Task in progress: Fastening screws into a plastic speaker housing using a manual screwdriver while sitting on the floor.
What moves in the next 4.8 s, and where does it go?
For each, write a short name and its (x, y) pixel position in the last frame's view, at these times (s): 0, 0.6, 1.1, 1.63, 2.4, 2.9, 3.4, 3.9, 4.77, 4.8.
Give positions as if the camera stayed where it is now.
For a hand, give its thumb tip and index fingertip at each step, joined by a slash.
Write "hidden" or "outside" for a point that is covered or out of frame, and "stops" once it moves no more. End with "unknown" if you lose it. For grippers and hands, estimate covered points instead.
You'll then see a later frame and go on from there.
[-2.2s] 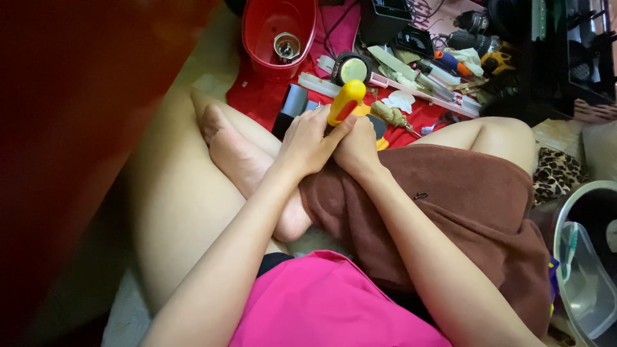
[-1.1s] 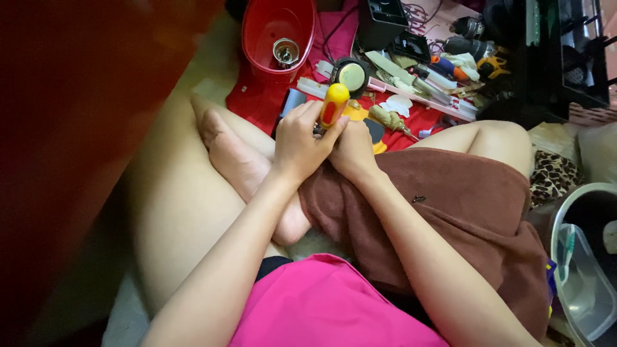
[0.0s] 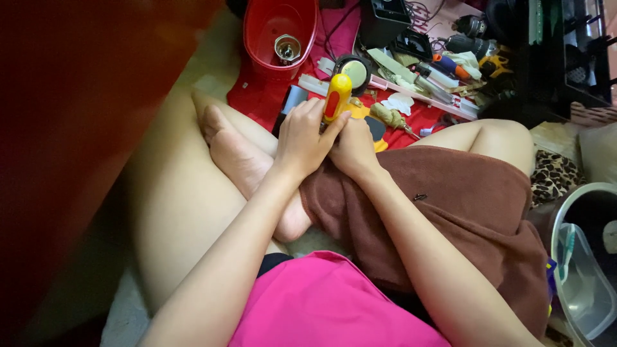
yellow and red screwdriver: (336, 100) (340, 96) (337, 95) (346, 98) (344, 100) (341, 97) (350, 99) (356, 107) (341, 95) (341, 95)
left hand: (349, 116)/(330, 118) (348, 116)/(332, 115) (342, 118)/(328, 116) (350, 121)/(334, 114) (351, 122)/(336, 111) (346, 117)/(335, 110) (354, 121)/(338, 113) (357, 129)/(340, 116) (343, 117)/(330, 109) (343, 117)/(330, 109)

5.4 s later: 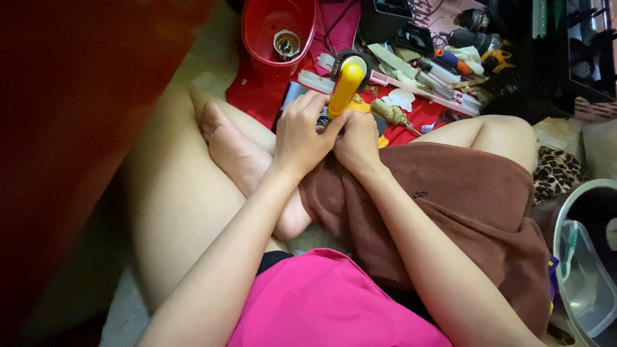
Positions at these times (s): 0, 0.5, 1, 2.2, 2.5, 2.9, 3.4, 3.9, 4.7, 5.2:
yellow and red screwdriver: (343, 93) (353, 100) (354, 103) (349, 99) (354, 104) (346, 99) (347, 99) (353, 102) (341, 99) (351, 96)
left hand: (348, 116)/(334, 107) (357, 124)/(339, 110) (357, 127)/(341, 112) (353, 120)/(340, 111) (356, 125)/(342, 111) (351, 121)/(338, 111) (352, 120)/(336, 110) (357, 123)/(340, 111) (349, 115)/(335, 107) (355, 117)/(337, 108)
right hand: (333, 126)/(340, 131) (335, 117)/(337, 130) (336, 116)/(338, 129) (339, 113)/(341, 124) (340, 112)/(341, 126) (334, 121)/(339, 127) (334, 125)/(338, 135) (341, 118)/(345, 134) (329, 120)/(334, 125) (332, 120)/(340, 128)

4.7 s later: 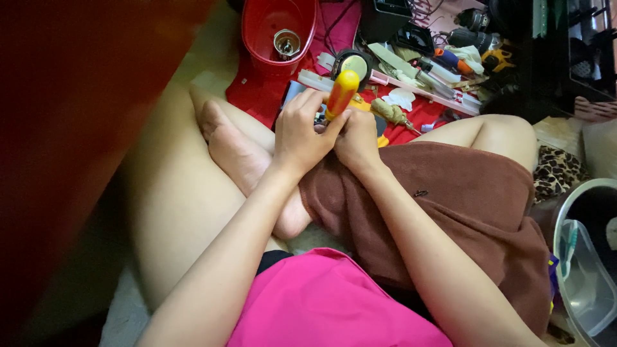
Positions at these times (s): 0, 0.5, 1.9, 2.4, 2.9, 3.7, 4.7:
yellow and red screwdriver: (340, 97) (351, 95) (349, 89) (346, 98) (345, 94) (510, 106) (514, 122)
black speaker housing with coiled cable: (321, 121) (323, 120) (322, 120) (323, 121) (321, 124) (337, 125) (336, 126)
left hand: (349, 114)/(335, 105) (354, 116)/(337, 107) (351, 116)/(333, 104) (352, 118)/(337, 106) (350, 113)/(339, 106) (363, 121)/(361, 110) (430, 192)/(429, 188)
right hand: (329, 119)/(334, 124) (331, 119)/(340, 127) (331, 125)/(338, 131) (331, 117)/(335, 128) (331, 121)/(335, 125) (481, 80)/(469, 80) (513, 93)/(481, 98)

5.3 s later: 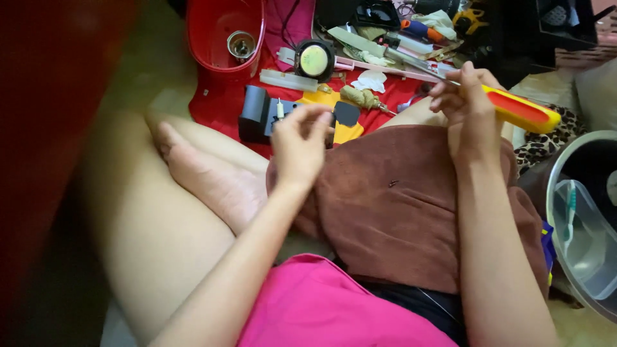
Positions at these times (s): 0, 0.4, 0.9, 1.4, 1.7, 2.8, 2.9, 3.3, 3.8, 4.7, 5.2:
yellow and red screwdriver: (485, 96) (487, 97) (412, 114) (340, 151) (343, 150) (378, 135) (378, 135) (375, 138) (372, 138) (335, 74) (321, 100)
black speaker housing with coiled cable: (297, 120) (297, 120) (297, 120) (297, 120) (297, 120) (304, 131) (304, 131) (299, 128) (294, 123) (278, 110) (283, 118)
small black screw: (331, 113) (292, 115) (319, 119) (316, 128) (319, 129) hidden hidden hidden hidden hidden hidden
left hand: (326, 119)/(329, 112) (288, 119)/(298, 117) (314, 125)/(318, 122) (312, 131)/(322, 129) (313, 131)/(324, 129) (298, 142)/(313, 111) (301, 145)/(313, 112) (294, 154)/(307, 108) (286, 144)/(307, 97) (279, 136)/(285, 91) (287, 150)/(292, 96)
right hand: (472, 68)/(454, 75) (492, 67)/(461, 78) (346, 117)/(363, 103) (319, 140)/(316, 127) (323, 140)/(320, 128) (358, 123)/(357, 108) (358, 124)/(357, 108) (355, 126)/(354, 110) (353, 127)/(352, 112) (327, 90)/(322, 65) (328, 105)/(321, 100)

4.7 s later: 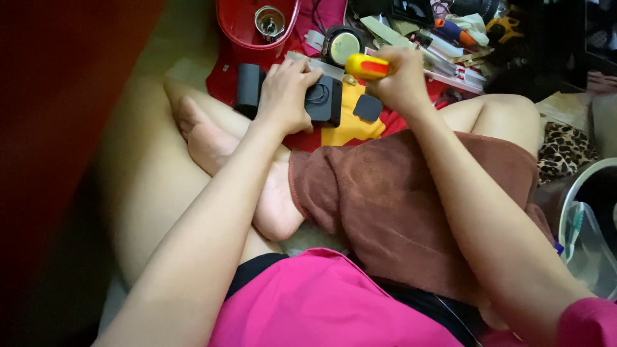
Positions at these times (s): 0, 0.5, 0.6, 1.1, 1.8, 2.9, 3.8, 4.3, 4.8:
yellow and red screwdriver: (374, 67) (352, 92) (353, 90) (361, 79) (362, 73) (358, 73) (362, 66) (351, 84) (338, 79)
left hand: (305, 125)/(319, 78) (311, 140)/(323, 84) (311, 140)/(323, 85) (315, 138)/(325, 78) (316, 135)/(326, 81) (313, 136)/(325, 80) (313, 139)/(328, 80) (313, 137)/(329, 80) (317, 136)/(327, 79)
right hand: (363, 83)/(363, 55) (358, 98)/(352, 91) (353, 97)/(354, 90) (347, 91)/(354, 83) (348, 89)/(355, 79) (347, 92)/(354, 80) (353, 78)/(363, 74) (351, 100)/(358, 86) (343, 83)/(353, 105)

